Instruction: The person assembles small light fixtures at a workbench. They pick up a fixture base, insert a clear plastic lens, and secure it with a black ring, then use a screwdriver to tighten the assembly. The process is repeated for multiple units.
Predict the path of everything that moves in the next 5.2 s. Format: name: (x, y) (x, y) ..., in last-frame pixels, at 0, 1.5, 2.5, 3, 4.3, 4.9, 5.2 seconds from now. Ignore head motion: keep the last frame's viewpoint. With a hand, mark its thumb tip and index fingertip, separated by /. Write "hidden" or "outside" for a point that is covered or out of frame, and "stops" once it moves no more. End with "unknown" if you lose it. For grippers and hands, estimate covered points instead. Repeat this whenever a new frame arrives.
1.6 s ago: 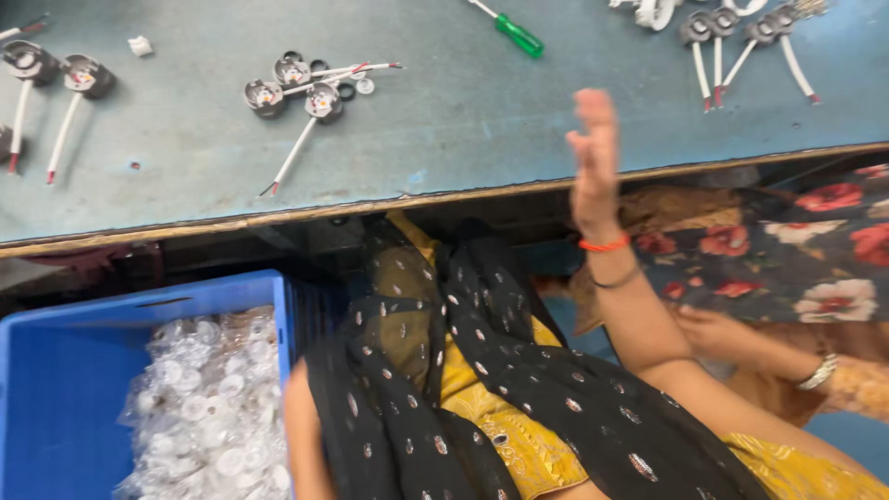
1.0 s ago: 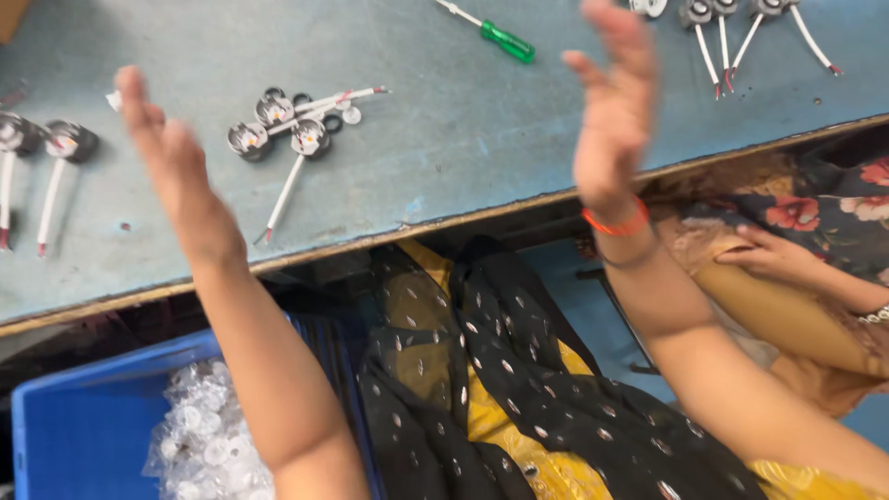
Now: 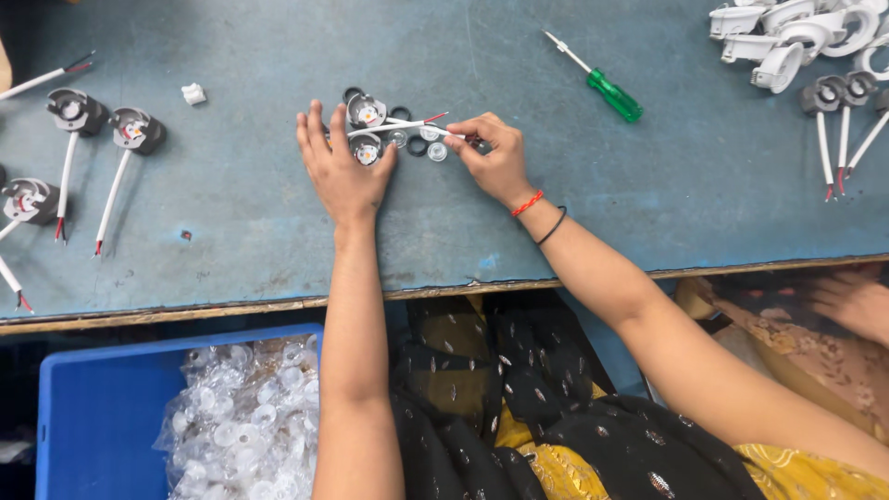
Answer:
grey light fixture base with white cable: (365, 149) (322, 163) (323, 165) (352, 187) (412, 227) (431, 226) (432, 225)
grey light fixture base with white cable: (365, 111) (354, 152) stops
black plastic ring: (417, 146) (417, 140) (464, 177) (490, 198) (490, 198) (507, 210) (512, 209)
black plastic ring: (353, 94) (382, 97) (452, 149) (492, 179) stops
black plastic ring: (400, 117) (398, 116) (467, 151) (509, 173) stops
clear plastic lens: (438, 151) (437, 150) (486, 172) (519, 187) stops
left hand: (393, 147)/(344, 106) (350, 164)/(315, 139) (350, 171)/(320, 146) (383, 206)/(325, 164) (423, 251)/(401, 206) (442, 252)/(420, 203) (443, 250)/(421, 202)
right hand: (448, 139)/(450, 130) (397, 126)/(398, 101) (487, 186)/(489, 173) (529, 172)/(526, 169) (505, 190)/(504, 181) (508, 220)/(511, 212) (497, 196)/(495, 187)

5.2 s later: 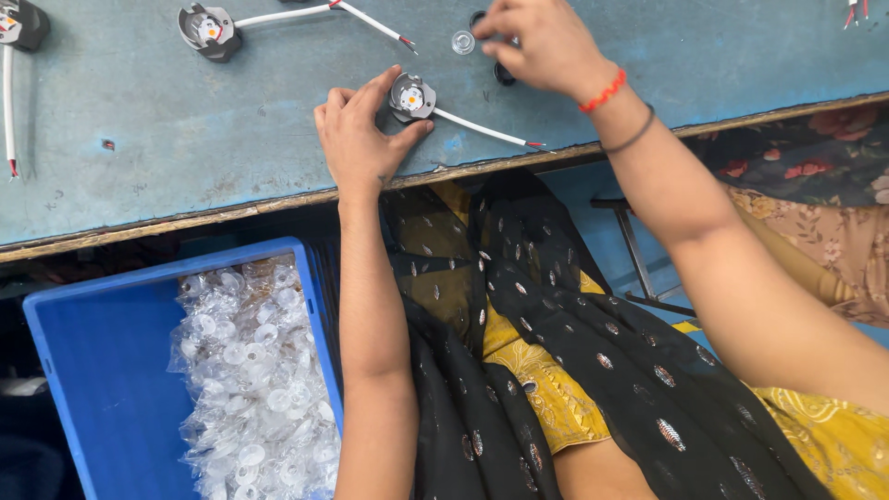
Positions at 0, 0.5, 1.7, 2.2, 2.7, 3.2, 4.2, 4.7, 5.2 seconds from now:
clear plastic lens: (463, 42) (476, 69) (407, 96) (411, 96) (415, 97) (411, 93) (416, 94) stops
right hand: (490, 54)/(487, 41) (478, 77)/(482, 51) (447, 94)/(418, 94) (447, 99)/(415, 98) (453, 98)/(417, 101) (455, 100)/(418, 97) (460, 100)/(421, 94) (466, 105)/(425, 95) (458, 108)/(417, 101)

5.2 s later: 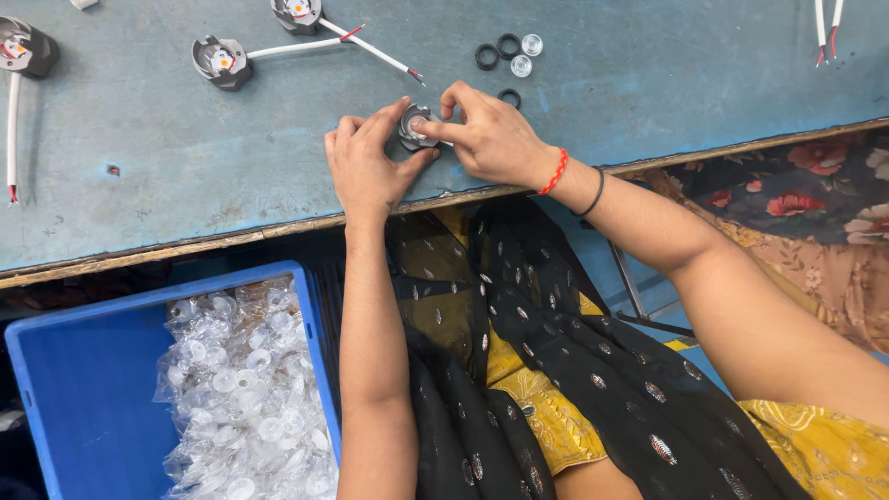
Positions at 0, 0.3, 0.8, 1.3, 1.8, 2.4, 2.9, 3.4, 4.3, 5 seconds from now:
black plastic ring: (508, 99) (508, 99) (508, 99) (508, 99) (445, 112) (422, 124) stops
right hand: (451, 134)/(413, 128) (450, 133)/(415, 128) (493, 92)/(468, 71) (513, 113)/(504, 91) (459, 126)/(449, 98) (438, 137)/(421, 114) (441, 133)/(421, 114) (433, 131)/(419, 116) (439, 141)/(420, 110) (443, 125)/(419, 108)

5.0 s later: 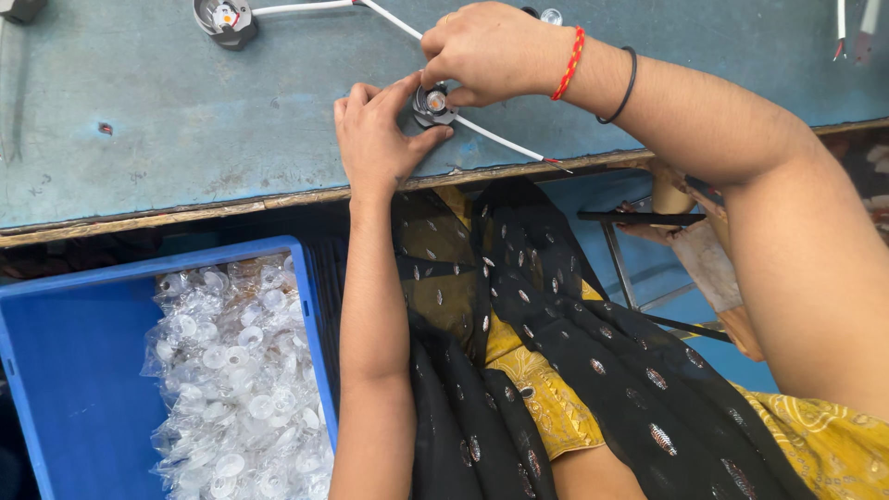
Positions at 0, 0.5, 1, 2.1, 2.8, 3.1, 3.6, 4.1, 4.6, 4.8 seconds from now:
right hand: (455, 103)/(430, 84) (455, 110)/(437, 87) (451, 107)/(443, 85) (444, 112)/(447, 102) (448, 117)/(443, 108) (450, 116)/(447, 106) (449, 117)/(437, 94) (451, 114)/(429, 99) stops

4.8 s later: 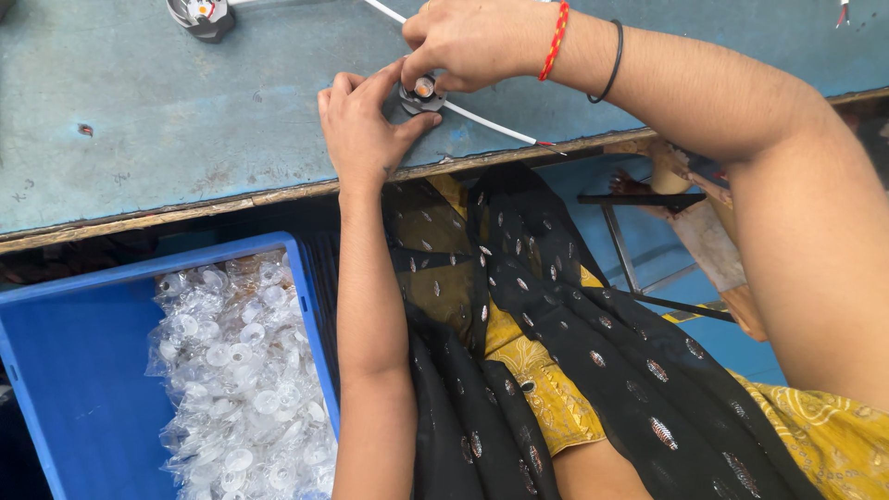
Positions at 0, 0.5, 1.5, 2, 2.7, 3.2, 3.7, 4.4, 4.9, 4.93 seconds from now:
right hand: (437, 91)/(415, 81) (433, 94)/(407, 80) (438, 99)/(418, 76) (439, 89)/(417, 74) (441, 91)/(421, 82) (428, 92)/(414, 74) (436, 94)/(431, 72) (435, 93)/(417, 75) (429, 95)/(421, 82) (427, 93)/(420, 81)

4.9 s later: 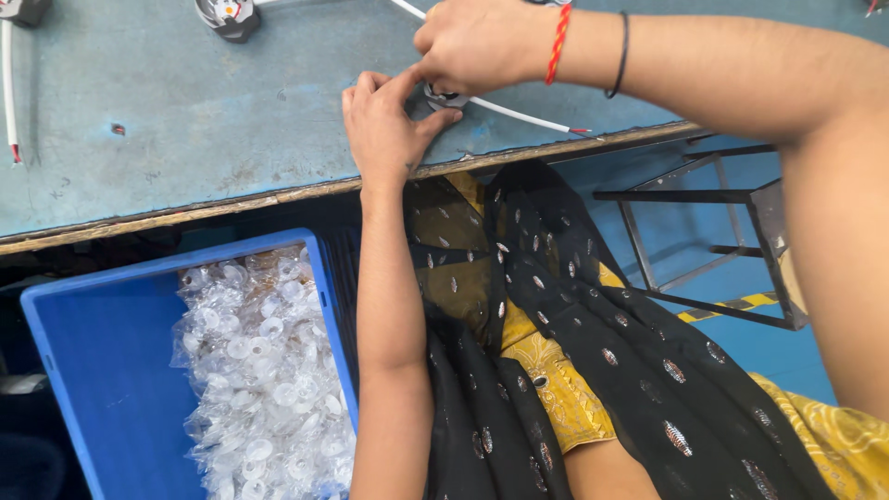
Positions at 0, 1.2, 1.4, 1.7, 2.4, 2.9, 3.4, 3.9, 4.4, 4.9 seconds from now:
right hand: (447, 86)/(440, 74) (452, 93)/(453, 69) (461, 93)/(444, 77) (458, 84)/(447, 70) (456, 94)/(450, 76) (459, 95)/(457, 84) (451, 98)/(452, 82) (449, 89)/(437, 78) (437, 91)/(434, 80) (442, 92)/(451, 80)

